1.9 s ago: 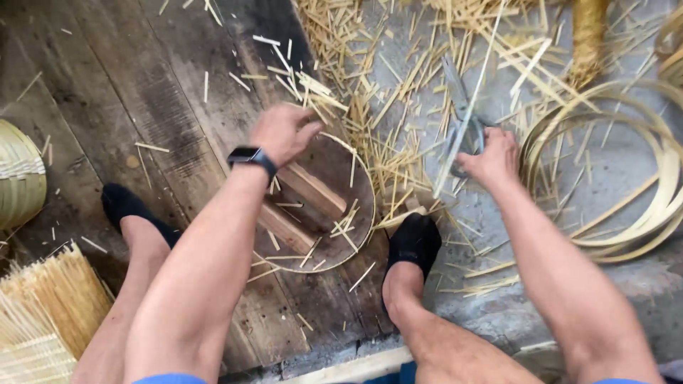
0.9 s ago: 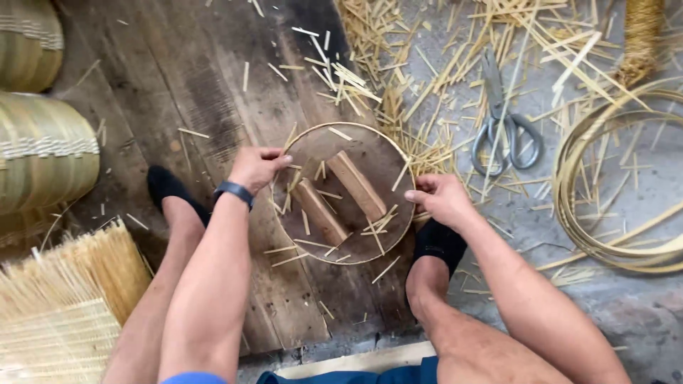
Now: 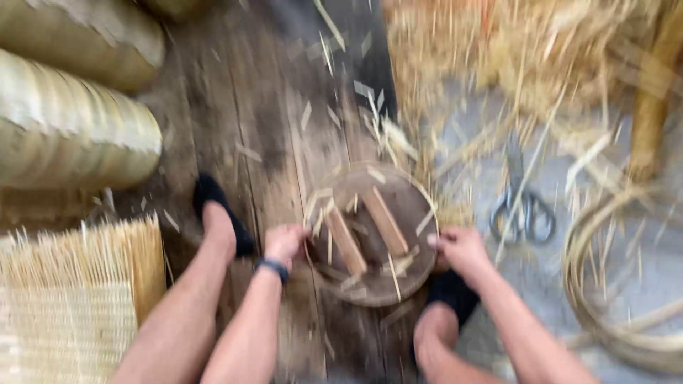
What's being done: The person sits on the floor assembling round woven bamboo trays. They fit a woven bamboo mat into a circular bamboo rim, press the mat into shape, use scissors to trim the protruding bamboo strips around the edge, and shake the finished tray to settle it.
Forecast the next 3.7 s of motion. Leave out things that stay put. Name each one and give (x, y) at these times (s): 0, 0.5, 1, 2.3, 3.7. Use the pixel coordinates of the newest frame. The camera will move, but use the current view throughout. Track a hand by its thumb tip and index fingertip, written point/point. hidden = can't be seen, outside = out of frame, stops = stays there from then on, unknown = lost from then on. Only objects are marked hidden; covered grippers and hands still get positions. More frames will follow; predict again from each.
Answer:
round wooden mold with two handles: (370, 234) (378, 199) (377, 205) (451, 227) hidden
round woven bamboo tray: (370, 234) (371, 203) (366, 213) (257, 228) (346, 176)
left hand: (307, 229)/(305, 232) (334, 230)/(342, 231) (365, 256)/(367, 249) (305, 184)/(304, 171) (411, 235)/(408, 212)
right hand: (432, 238)/(433, 238) (436, 223)/(431, 219) (425, 239)/(426, 226) (481, 242)/(480, 222) (442, 241)/(438, 241)

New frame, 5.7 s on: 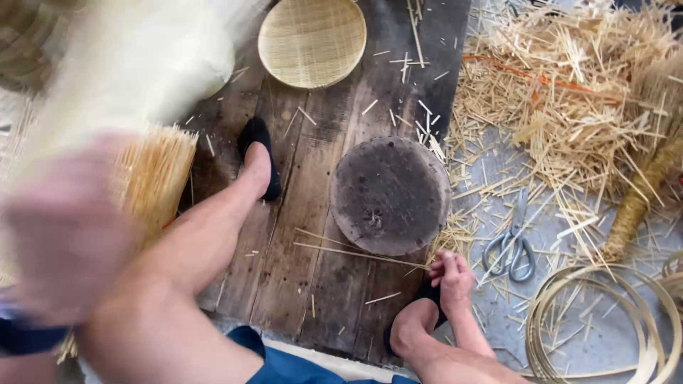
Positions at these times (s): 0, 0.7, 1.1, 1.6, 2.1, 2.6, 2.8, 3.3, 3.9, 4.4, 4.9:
square woven bamboo mat: (133, 75) (383, 211) (383, 207) (380, 206) (381, 196) (374, 190) (378, 189) (384, 207) stops
bamboo rim hoop: hidden hidden hidden hidden hidden (608, 359) (624, 367) (479, 262) outside outside (380, 231)
left hand: (145, 194)/(125, 174) (339, 215)/(320, 193) (340, 213)/(330, 196) (342, 215)/(333, 198) (366, 273)/(391, 232) (370, 277)/(395, 234) (375, 279)/(398, 234) (431, 207)/(444, 214) (299, 279)/(302, 332) (301, 267)/(315, 318) (276, 188)/(299, 197)
right hand: (447, 253)/(437, 253) (455, 244)/(459, 232) (423, 243)/(447, 226) (425, 246)/(450, 229) (439, 245)/(462, 230) (541, 354)/(554, 355) (571, 371)/(574, 368) (465, 298)/(493, 255) (307, 334)/(333, 318) (323, 317)/(358, 299) (498, 227)/(468, 221)

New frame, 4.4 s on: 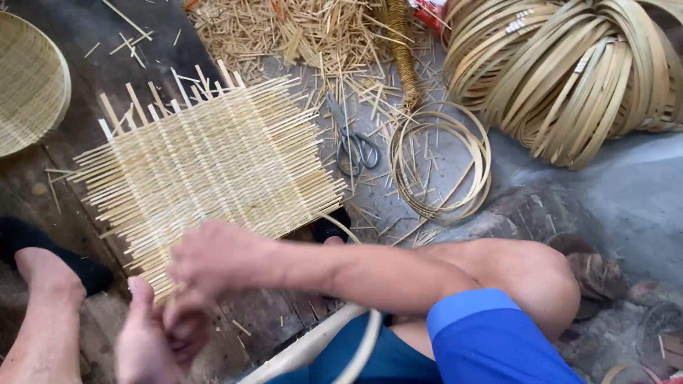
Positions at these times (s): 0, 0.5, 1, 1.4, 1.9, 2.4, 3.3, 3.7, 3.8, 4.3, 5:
square woven bamboo mat: (208, 171) (208, 171) (208, 171) (208, 171) (208, 171) (208, 171) (208, 171) (208, 176) (213, 180) (216, 191) (213, 199)
bamboo rim hoop: (288, 309) (158, 192) (132, 181) (168, 175) (182, 177) (188, 176) (182, 187) (187, 171) (192, 176) (196, 182) (198, 192)
left hand: (127, 289)/(190, 310) outside/(39, 234) outside/(24, 237) (80, 227)/(71, 212) (112, 215)/(101, 213) (122, 217)/(112, 220) (116, 188)/(99, 182) (142, 123)/(144, 124) (144, 123)/(148, 122) (153, 118)/(157, 136) (156, 129)/(155, 149)
right hand: (174, 303)/(203, 260) (240, 105)/(226, 120) (227, 117)/(215, 132) (233, 139)/(225, 116) (241, 143)/(244, 134) (246, 147)/(249, 140) (222, 180)/(219, 144) (201, 256)/(174, 215) (196, 241)/(170, 204) (172, 118)/(176, 119) (206, 119)/(224, 137)

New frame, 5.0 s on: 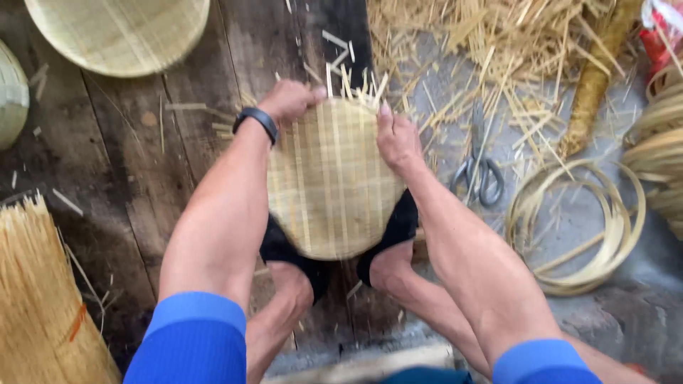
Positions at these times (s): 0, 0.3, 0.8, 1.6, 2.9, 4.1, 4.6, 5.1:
grey metal scissors: (477, 160) (477, 160) (477, 160) (477, 160) (477, 160) (429, 190) (419, 158) (410, 149)
round wooden mold with two handles: hidden hidden hidden hidden (345, 189) (336, 177) stops
square woven bamboo mat: (334, 176) (338, 187) (335, 199) (336, 196) (349, 195) (343, 182) stops
bamboo rim hoop: (334, 178) (338, 190) (335, 192) (330, 187) (345, 189) (336, 179) stops
left hand: (324, 93)/(311, 111) (290, 89)/(290, 92) (262, 121)/(267, 148) (237, 168)/(249, 172) (340, 203)/(286, 177) (372, 195)/(322, 134) (369, 196)/(323, 135) (361, 211)/(336, 137)
right hand: (382, 108)/(385, 129) (321, 106)/(326, 106) (343, 137)/(344, 106) (400, 186)/(402, 181) (359, 187)/(341, 152) (422, 212)/(443, 197) (421, 173)/(440, 161) (417, 157)/(436, 146)

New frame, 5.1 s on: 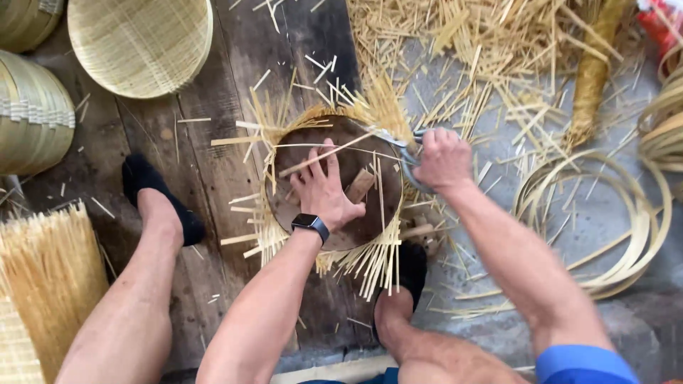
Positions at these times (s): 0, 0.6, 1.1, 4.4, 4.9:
grey metal scissors: (408, 149) (430, 178) (450, 159) outside outside
round wooden mold with two handles: (333, 181) (328, 190) (326, 196) hidden (357, 214)
square woven bamboo mat: (331, 185) (323, 193) (321, 200) hidden (355, 215)
bamboo rim hoop: (333, 182) (328, 190) (326, 196) hidden (357, 214)
left hand: (359, 213)/(326, 144) (336, 232)/(346, 156) (359, 182)/(332, 165) unknown
right hand: (414, 157)/(432, 143) (436, 179)/(444, 169) (430, 190)/(434, 179) unknown

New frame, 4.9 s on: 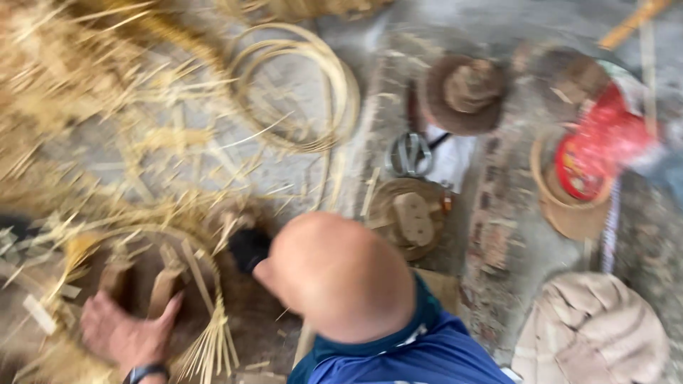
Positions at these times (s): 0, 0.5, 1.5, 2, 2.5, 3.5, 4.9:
round wooden mold with two handles: (139, 302) (129, 310) (84, 334) (87, 328) (106, 327) (95, 335) (88, 334)
square woven bamboo mat: (139, 304) (126, 319) (84, 343) (87, 335) (106, 334) (90, 342) (81, 334)
bamboo rim hoop: (139, 302) (129, 310) (84, 334) (87, 328) (106, 327) (95, 335) (88, 334)
black iron scissors: hidden hidden (95, 244) (120, 211) (120, 238) (127, 224) (122, 221)
left hand: (178, 299)/(97, 295) (172, 300)/(84, 307) (134, 307)/(108, 315) (147, 307)/(115, 313) (66, 297)/(79, 374) (117, 294)/(41, 355) (133, 333)/(74, 304)

